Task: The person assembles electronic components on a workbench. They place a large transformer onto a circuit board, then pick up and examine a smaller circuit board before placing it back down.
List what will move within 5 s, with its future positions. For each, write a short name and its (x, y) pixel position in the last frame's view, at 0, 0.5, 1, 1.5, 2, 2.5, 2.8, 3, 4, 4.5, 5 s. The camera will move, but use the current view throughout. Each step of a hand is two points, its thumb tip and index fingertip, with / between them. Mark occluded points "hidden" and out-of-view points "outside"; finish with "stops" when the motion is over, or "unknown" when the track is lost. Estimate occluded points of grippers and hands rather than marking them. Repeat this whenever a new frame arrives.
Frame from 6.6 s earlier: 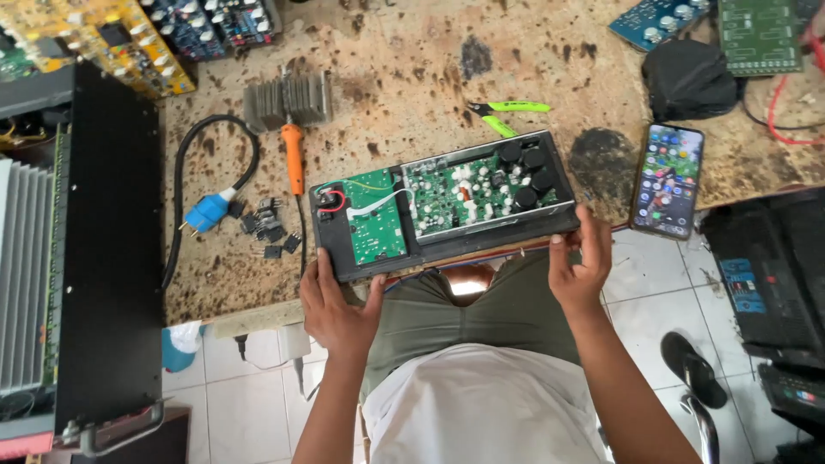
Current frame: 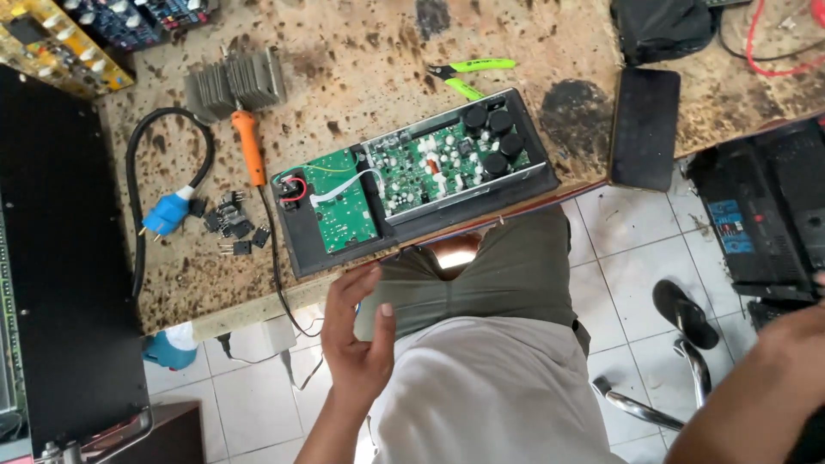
small beige circuit board: hidden (464, 259) (423, 151) (430, 155) (426, 156) (426, 156) (426, 156) (426, 156) (421, 160) stops
left hand: (382, 304)/(380, 276) (426, 275)/(430, 282) (390, 146)/(393, 132) (414, 170)/(391, 130) (380, 185)/(364, 149) (252, 258)/(248, 242) (249, 267)/(250, 240) (250, 276)/(250, 243) (252, 286)/(257, 248) (255, 281)/(262, 245) (264, 282)/(271, 243)
right hand: outside/(808, 265) (456, 297)/(455, 331) (469, 305)/(451, 302) (478, 293)/(461, 291) (480, 286)/(461, 283) (478, 199)/(479, 182) (423, 169)/(421, 134) (422, 173)/(414, 136) (418, 167)/(415, 145) stops

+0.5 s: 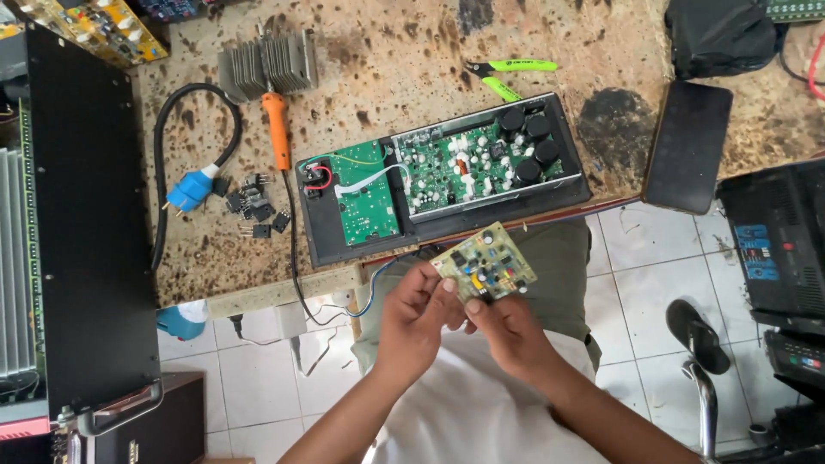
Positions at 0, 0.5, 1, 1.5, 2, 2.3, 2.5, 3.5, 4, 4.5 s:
small beige circuit board: (485, 264) (454, 149) (460, 154) (456, 155) (456, 155) (456, 155) (456, 155) (450, 158) stops
left hand: (446, 279)/(449, 285) (421, 142)/(425, 128) (443, 168)/(422, 125) (408, 181)/(396, 143) (273, 244)/(269, 227) (268, 252)/(270, 224) (268, 261)/(270, 228) (270, 272)/(277, 233) (273, 267)/(283, 232) (282, 269)/(292, 229)
right hand: (473, 303)/(468, 335) (484, 311)/(465, 305) (494, 299)/(476, 294) (498, 293)/(479, 288) (508, 206)/(511, 188) (453, 169)/(454, 132) (451, 173)/(446, 133) (446, 166)/(446, 142) stops

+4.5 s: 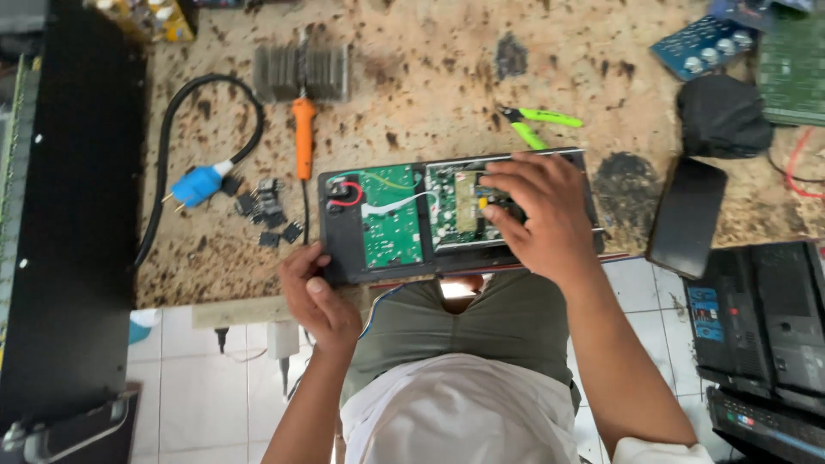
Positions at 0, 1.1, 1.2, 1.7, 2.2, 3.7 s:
small beige circuit board: (483, 201) (508, 180) (513, 177) (552, 168) (810, 195) (809, 165)
left hand: (310, 289)/(319, 247) (311, 281)/(322, 248) (311, 281)/(324, 247) (317, 280)/(324, 250) (324, 276)/(328, 247) (462, 85)/(460, 68)
right hand: (481, 207)/(481, 184) (517, 186)/(515, 161) (529, 180)/(526, 155) (576, 185)/(568, 151) (823, 208)/outside (805, 186)/outside

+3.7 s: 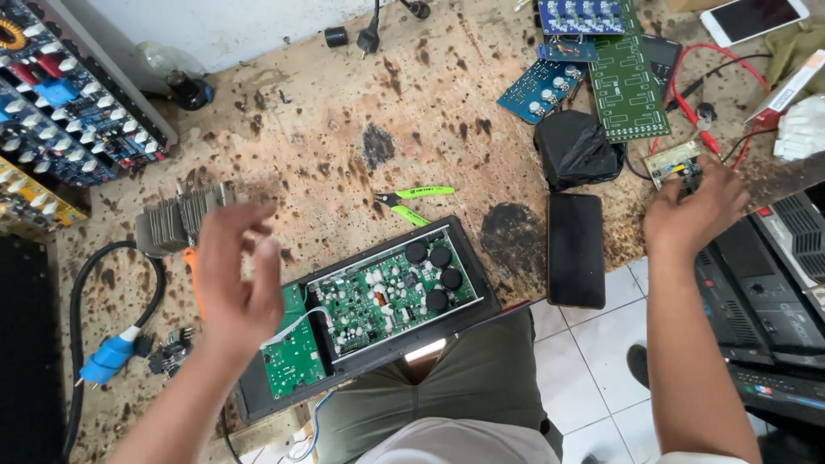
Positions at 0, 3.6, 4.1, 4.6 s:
small beige circuit board: (674, 164) hidden (689, 171) (689, 171)
toroidal transformer with colored wires: hidden hidden outside (333, 119)
metal bracket with black round pad: hidden hidden (428, 29) (324, 159)
left hand: (266, 239)/(275, 214) (367, 126)/(344, 121) (336, 112)/(338, 114) (341, 166)/(288, 111)

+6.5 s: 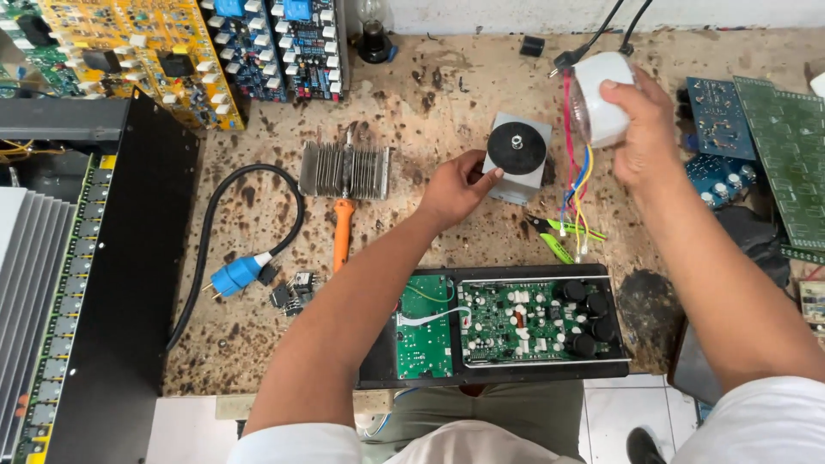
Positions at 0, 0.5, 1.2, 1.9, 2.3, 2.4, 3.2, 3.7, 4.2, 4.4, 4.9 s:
toroidal transformer with colored wires: (601, 99) (668, 64) (637, 64) (656, 100) hidden hidden hidden hidden hidden hidden hidden
metal bracket with black round pad: (517, 157) (517, 151) (518, 152) (550, 166) (582, 249) (589, 279) (583, 346) (533, 341) (564, 341) (572, 338) (607, 304)
left hand: (503, 172)/(494, 161) (501, 166)/(494, 164) (503, 164)/(489, 138) (522, 170)/(526, 139) (534, 238)/(543, 189) (543, 257)/(552, 208) (528, 362)/(538, 303) (497, 378)/(487, 316) (528, 365)/(506, 303) (545, 379)/(527, 312) (416, 405)/(421, 380)
right hand: (602, 93)/(614, 60) (647, 46)/(684, 45) (630, 56)/(656, 29) (570, 172)/(609, 136) (625, 269)/(652, 207) (639, 294)/(652, 240) (629, 295)/(616, 277) (559, 282)/(551, 268) (602, 330)/(600, 258) (598, 310)/(593, 253) (634, 288)/(645, 246)

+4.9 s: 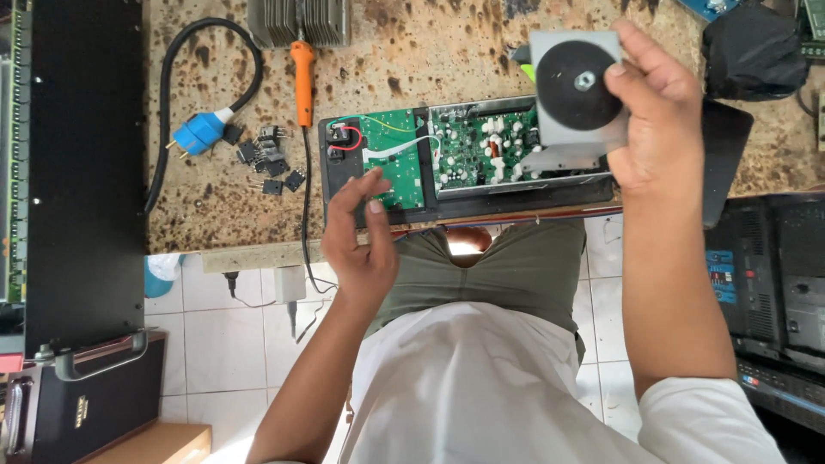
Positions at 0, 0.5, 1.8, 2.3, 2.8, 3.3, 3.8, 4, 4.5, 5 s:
metal bracket with black round pad: (579, 97) (577, 103) (473, 139) stops
left hand: (372, 204)/(373, 177) (372, 217)/(352, 185) (450, 202)/(436, 184) (450, 203)/(438, 192) (449, 203)/(435, 193) (444, 202)/(435, 192) (451, 200)/(438, 194) (455, 201)/(439, 195) (463, 202)/(441, 191) (445, 196)/(436, 185)
right hand: (609, 73)/(625, 27) (610, 76)/(627, 30) (500, 113)/(509, 69) (503, 125)/(508, 75) (499, 130)/(504, 81) (502, 136)/(507, 84) (594, 121)/(603, 71) (691, 149)/(692, 132) (551, 221)/(578, 184) (469, 209)/(486, 91)

